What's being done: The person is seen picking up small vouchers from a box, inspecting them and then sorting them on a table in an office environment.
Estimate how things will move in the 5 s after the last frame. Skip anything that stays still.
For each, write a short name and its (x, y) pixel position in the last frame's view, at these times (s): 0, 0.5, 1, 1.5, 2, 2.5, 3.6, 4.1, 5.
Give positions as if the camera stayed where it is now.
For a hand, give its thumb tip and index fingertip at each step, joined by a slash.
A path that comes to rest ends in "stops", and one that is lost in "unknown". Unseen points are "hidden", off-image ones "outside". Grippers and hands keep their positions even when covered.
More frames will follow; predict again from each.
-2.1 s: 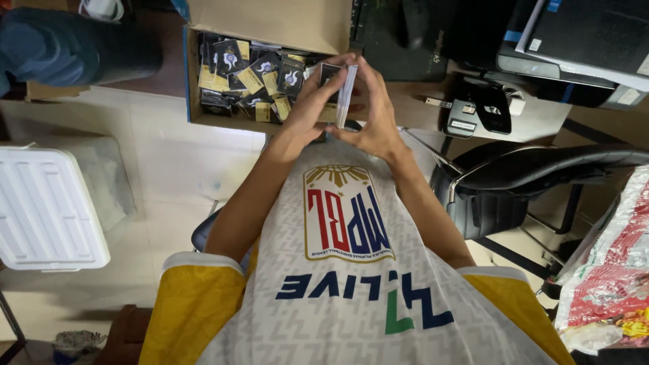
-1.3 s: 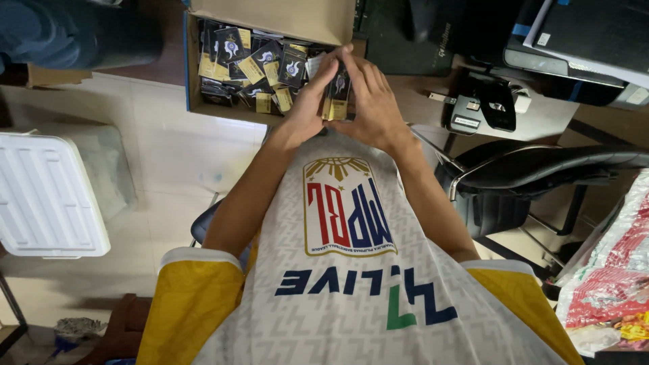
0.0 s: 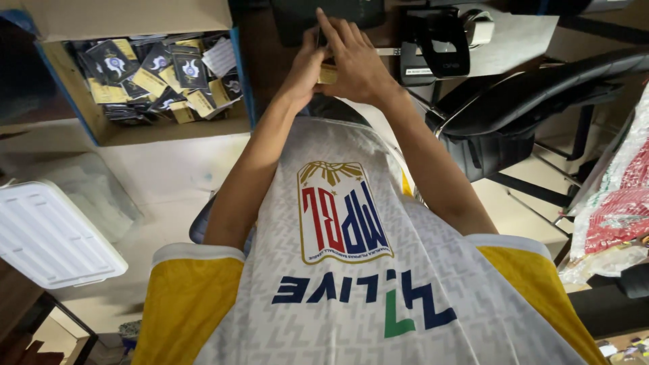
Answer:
stack of black and gold vouchers: (327, 61) (329, 51) (311, 38) stops
stack of black and gold vouchers: hidden hidden hidden hidden hidden (159, 36) (212, 29) (304, 28) (284, 44)
left hand: (327, 46)/(327, 25) (327, 47)/(319, 32) (281, 63)/(272, 40) (158, 81)/(130, 54) (170, 74)/(128, 39) (173, 55)/(140, 28) (211, 50)/(214, 30) (302, 37)/(303, 31) (288, 45)/(289, 26)
right hand: (323, 89)/(323, 7) (330, 69)/(324, 11) (304, 77)/(291, 40) (181, 72)/(162, 48) (176, 60)/(137, 36) (173, 56)/(155, 36) (223, 36)/(225, 16) (323, 32)/(324, 15) (288, 88)/outside

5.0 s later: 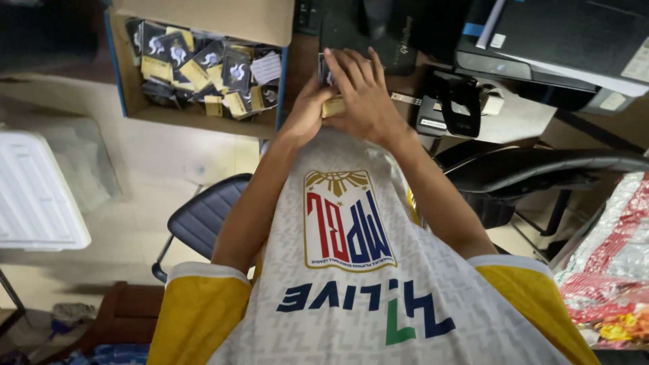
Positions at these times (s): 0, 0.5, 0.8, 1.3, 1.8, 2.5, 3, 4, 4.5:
stack of black and gold vouchers: (361, 89) (361, 89) (361, 89) (361, 89) (358, 93) (365, 85) (370, 78) (380, 87) (380, 87)
stack of black and gold vouchers: (331, 86) (317, 86) (313, 83) (325, 77) (332, 77) (335, 79) (345, 75) (351, 78) (351, 78)
left hand: (331, 87)/(334, 70) (320, 89)/(318, 69) (318, 85)/(317, 71) (329, 81)/(318, 60) (333, 80)/(323, 49) (341, 105)/(334, 71) (348, 99)/(332, 60) (241, 76)/(207, 48) (240, 82)/(212, 46)
right hand: (327, 124)/(332, 51) (315, 117)/(309, 52) (317, 111)/(309, 49) (336, 102)/(358, 59) (347, 114)/(369, 65) (343, 105)/(374, 60) (348, 101)/(374, 58) (231, 48)/(218, 13) (221, 44)/(217, 25)

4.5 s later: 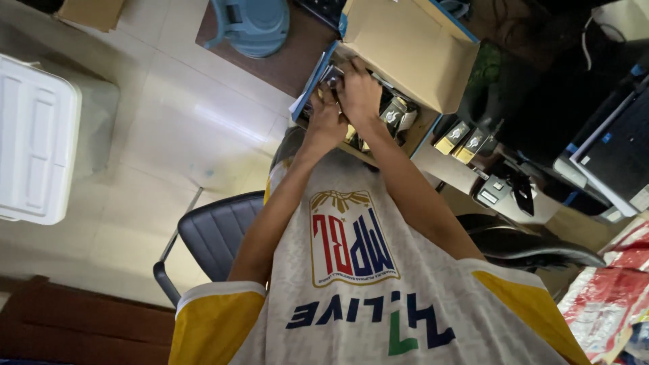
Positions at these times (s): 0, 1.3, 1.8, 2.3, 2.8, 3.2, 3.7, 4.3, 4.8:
small bunch of black and gold vouchers: (332, 78) (434, 167) (447, 183) (439, 168) (432, 161) (453, 163) (442, 163) (469, 170) (476, 173)
small bunch of black and gold vouchers: hidden (422, 152) (410, 156) (403, 149) (408, 149) (415, 150) (420, 148) (441, 155) (459, 164)
left hand: (341, 116)/(328, 79) (418, 148)/(419, 151) (418, 160)/(418, 150) (407, 147)/(402, 142) (411, 147)/(408, 143) (413, 149)/(412, 140) (410, 156)/(422, 130) (437, 171)/(457, 139) (385, 158)/(380, 137)
right hand: (340, 80)/(343, 64) (440, 170)/(462, 149) (422, 194)/(457, 159) (418, 173)/(448, 145) (427, 159)/(449, 138) (451, 165)/(475, 151) (424, 171)/(463, 143) (440, 174)/(473, 147) (413, 165)/(424, 141)

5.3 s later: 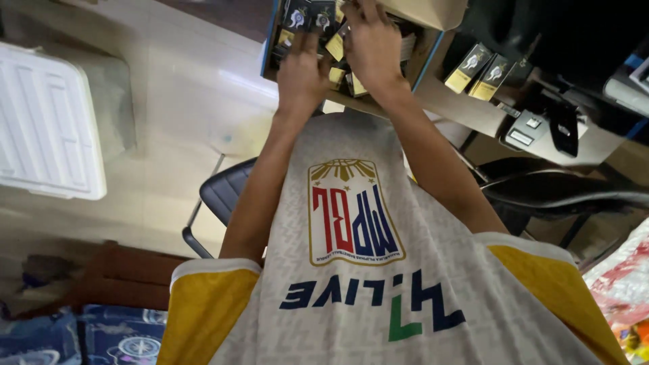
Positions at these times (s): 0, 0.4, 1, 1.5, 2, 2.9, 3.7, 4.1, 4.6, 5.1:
black and gold voucher: hidden (335, 44) (343, 46) (406, 60) (416, 55) (430, 50) stops
small bunch of black and gold vouchers: hidden hidden hidden hidden hidden hidden (340, 32) (328, 26) (368, 44) (447, 58)
left hand: (326, 58)/(316, 29) (321, 59)/(316, 43) (328, 64)/(324, 59) (415, 85)/(411, 52) (410, 80)/(412, 58) (337, 47)/(328, 32) (332, 41)/(329, 25) (318, 41)/(316, 20) (359, 53)/(352, 46) (435, 63)/(440, 38)
right hand: (351, 34)/(344, 7) (342, 51)/(340, 39) (350, 64)/(364, 37) (417, 66)/(428, 54) (427, 64)/(437, 47) (350, 37)/(353, 23) (351, 25)/(348, 17) (339, 23)/(339, 15) (375, 31)/(387, 25) (453, 57)/(467, 33)

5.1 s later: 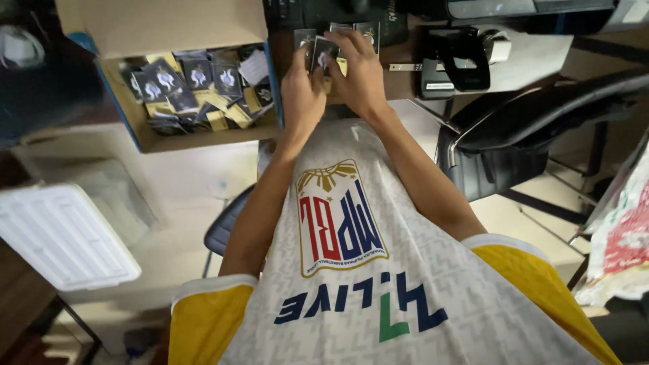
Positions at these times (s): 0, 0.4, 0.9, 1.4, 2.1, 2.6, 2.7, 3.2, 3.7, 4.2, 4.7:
small bunch of black and gold vouchers: (323, 63) (329, 47) (334, 39) (379, 33) stops
fanned bunch of black and gold vouchers: hidden hidden hidden hidden (222, 45) (214, 48) (214, 49) (204, 67) (230, 75) (276, 57) (329, 42)
left hand: (319, 69)/(312, 45) (330, 56)/(309, 29) (337, 54)/(310, 26) (301, 64)/(288, 37) (230, 92)/(214, 70) (238, 102)/(216, 70) (238, 103)/(217, 72) (230, 101)/(225, 90) (229, 78)/(222, 48) (279, 60)/(282, 51) (321, 49)/(322, 43)
right hand: (331, 59)/(330, 34) (338, 51)/(332, 17) (339, 47)/(332, 25) (302, 42)/(288, 22) (234, 86)/(208, 60) (223, 58)/(206, 22) (223, 56)/(205, 19) (226, 58)/(213, 48) (231, 73)/(224, 48) (283, 51)/(286, 25) (340, 34)/(347, 24)

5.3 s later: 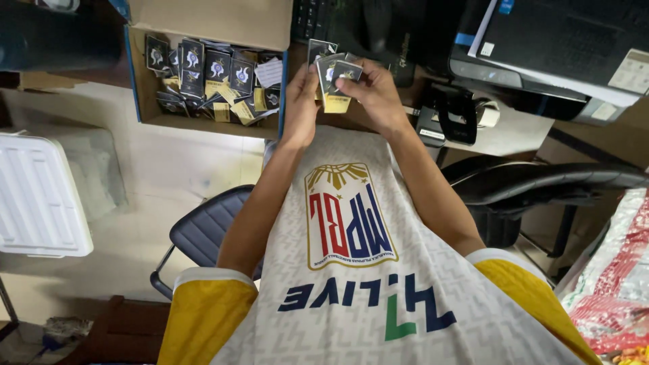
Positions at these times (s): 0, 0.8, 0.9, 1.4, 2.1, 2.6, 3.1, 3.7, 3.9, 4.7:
fanned bunch of black and gold vouchers: (338, 82) (334, 83) (333, 84) (343, 59) (343, 44) (354, 40) (345, 33) stops
black and gold voucher: hidden hidden hidden hidden hidden hidden hidden (241, 21) (241, 20) (216, 20)
left hand: (312, 69)/(326, 66) (325, 82)/(332, 77) (329, 86)/(334, 81) (336, 63)/(330, 48) (344, 69)/(325, 38) (348, 61)/(332, 30) (330, 78)/(327, 45) (257, 55)/(226, 22) (252, 48)/(229, 17) (218, 39)/(205, 7)
right hand: (339, 81)/(340, 71) (327, 81)/(341, 55) (330, 86)/(341, 63) (345, 68)/(347, 39) (345, 42)/(351, 28) (355, 37)/(361, 15) (341, 49)/(331, 32) (262, 37)/(244, 18) (249, 36)/outside (265, 34)/(255, 13)

